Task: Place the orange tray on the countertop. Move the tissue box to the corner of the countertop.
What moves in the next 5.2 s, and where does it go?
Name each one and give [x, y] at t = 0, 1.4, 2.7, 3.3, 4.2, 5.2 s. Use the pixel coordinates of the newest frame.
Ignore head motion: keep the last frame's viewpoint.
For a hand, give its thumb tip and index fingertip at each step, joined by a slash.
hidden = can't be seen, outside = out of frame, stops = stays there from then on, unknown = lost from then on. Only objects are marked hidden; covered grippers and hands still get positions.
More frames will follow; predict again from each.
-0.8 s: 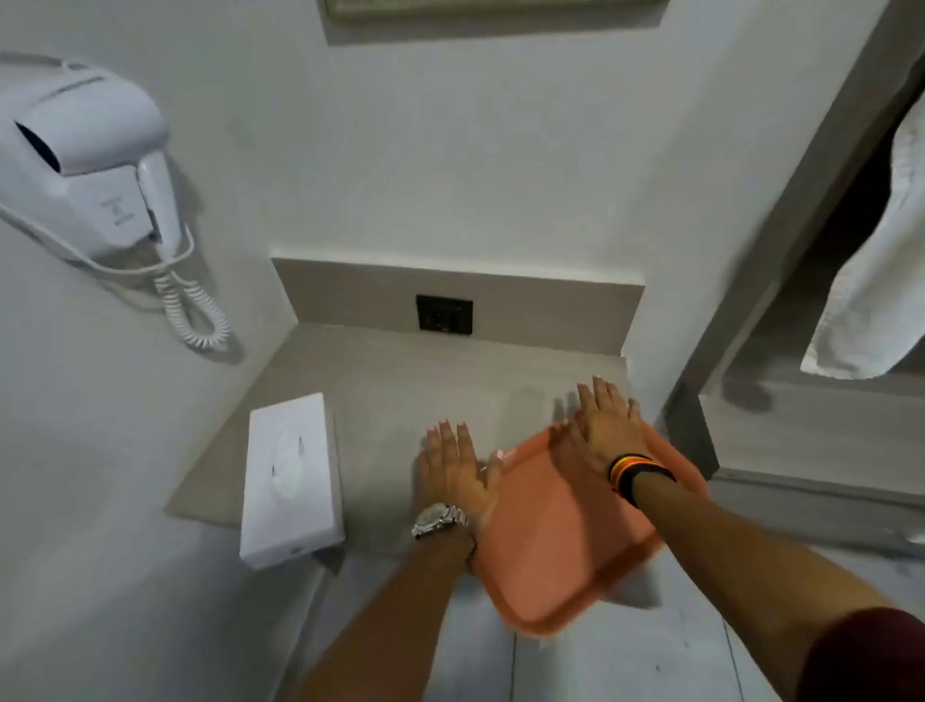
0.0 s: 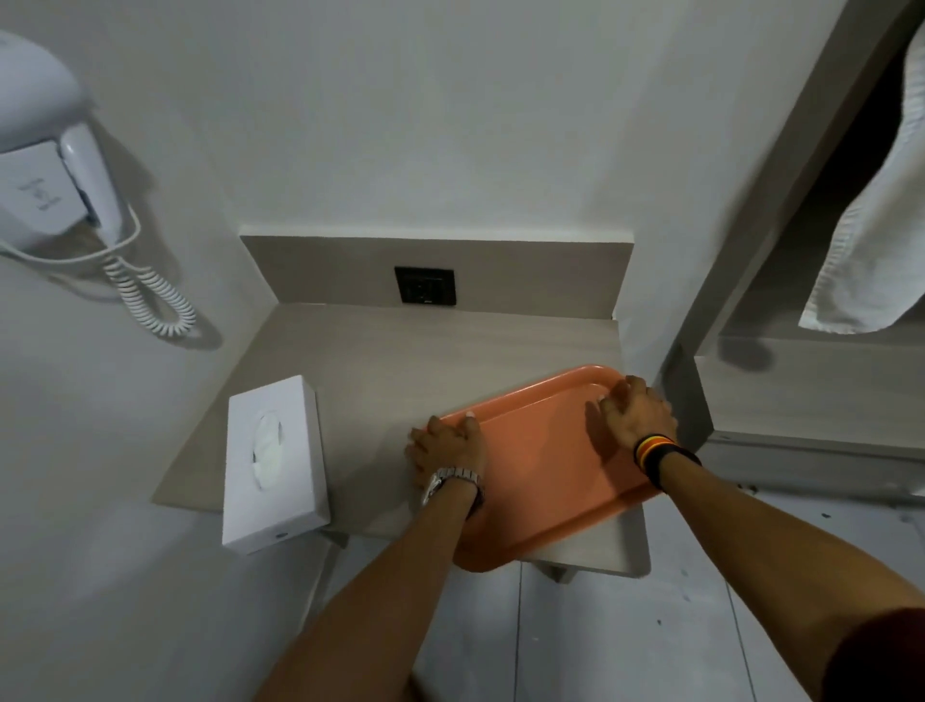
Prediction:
orange tray: [546, 463] [459, 359] stops
white tissue box: [273, 460] [273, 460] [273, 460] [274, 458] [266, 354] [246, 351]
left hand: [466, 418]/[431, 421] [401, 437]/[378, 407] [305, 407]/[281, 379] [218, 458]/[222, 467] [230, 344]/[240, 357] [287, 422]/[267, 389]
right hand: [602, 399]/[626, 389] [475, 471]/[494, 427] [374, 409]/[386, 369] [280, 473]/[303, 446] [263, 363]/[293, 355] [311, 460]/[327, 426]

